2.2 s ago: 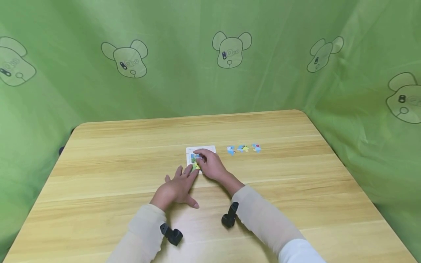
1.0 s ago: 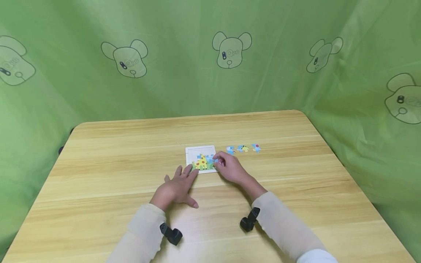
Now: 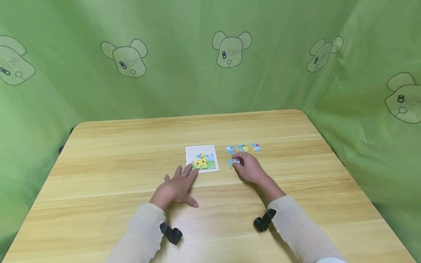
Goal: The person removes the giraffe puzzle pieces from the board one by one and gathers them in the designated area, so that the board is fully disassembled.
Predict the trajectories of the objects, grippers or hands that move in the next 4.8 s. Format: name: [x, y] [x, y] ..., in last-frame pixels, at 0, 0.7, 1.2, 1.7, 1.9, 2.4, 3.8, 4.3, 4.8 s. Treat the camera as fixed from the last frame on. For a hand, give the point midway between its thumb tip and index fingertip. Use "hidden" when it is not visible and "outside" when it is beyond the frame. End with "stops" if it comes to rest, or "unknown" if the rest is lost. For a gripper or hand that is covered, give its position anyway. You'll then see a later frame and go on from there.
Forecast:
right hand: [242, 160] [243, 160] [244, 158] [234, 154] [230, 154] [221, 155] [211, 157] stops

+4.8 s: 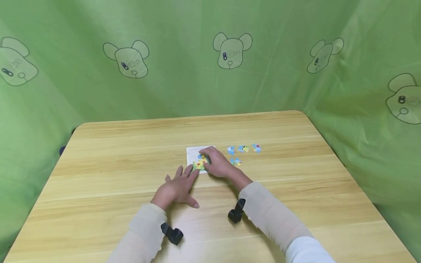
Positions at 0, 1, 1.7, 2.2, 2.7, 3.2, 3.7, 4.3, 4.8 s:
yellow giraffe body puzzle piece: [203, 159] [202, 158] [203, 158] [204, 156] [209, 157] [222, 157] [235, 155] [247, 157] [249, 159]
right hand: [212, 158] [211, 157] [211, 156] [211, 156] [217, 154] [230, 154] [244, 152] [256, 153] [258, 157]

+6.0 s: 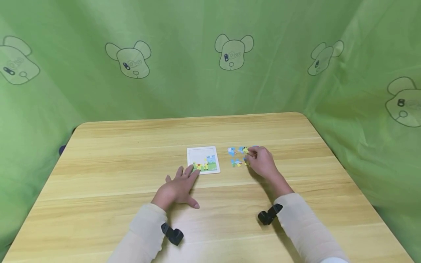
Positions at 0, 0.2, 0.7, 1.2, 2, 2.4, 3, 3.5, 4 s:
right hand: [256, 153] [250, 152] [231, 155] [222, 158] [220, 159] [220, 158] [221, 158] [220, 158] [223, 156]

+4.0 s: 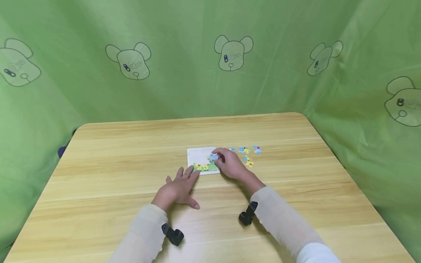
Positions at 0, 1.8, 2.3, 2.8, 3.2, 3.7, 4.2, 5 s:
blue sky puzzle piece with cloud: [214, 157] [260, 156] [260, 159] stops
right hand: [224, 156] [272, 154] [272, 156] [273, 157] [272, 157] [266, 151] [237, 153] [206, 164]

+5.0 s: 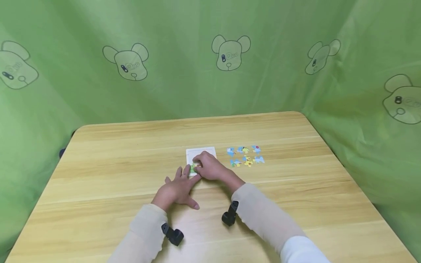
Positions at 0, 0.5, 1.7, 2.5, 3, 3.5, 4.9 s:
green grass corner puzzle piece: [194, 169] [194, 168] [202, 165] [223, 173] [236, 175] [238, 175] hidden
right hand: [205, 164] [204, 165] [211, 161] [232, 168] [246, 170] [247, 170] [232, 165]

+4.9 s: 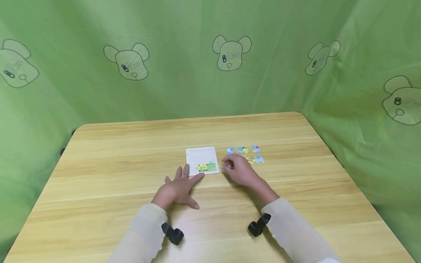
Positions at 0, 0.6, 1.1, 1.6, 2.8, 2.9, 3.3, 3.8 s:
right hand: [232, 165] [217, 166] [213, 167] stops

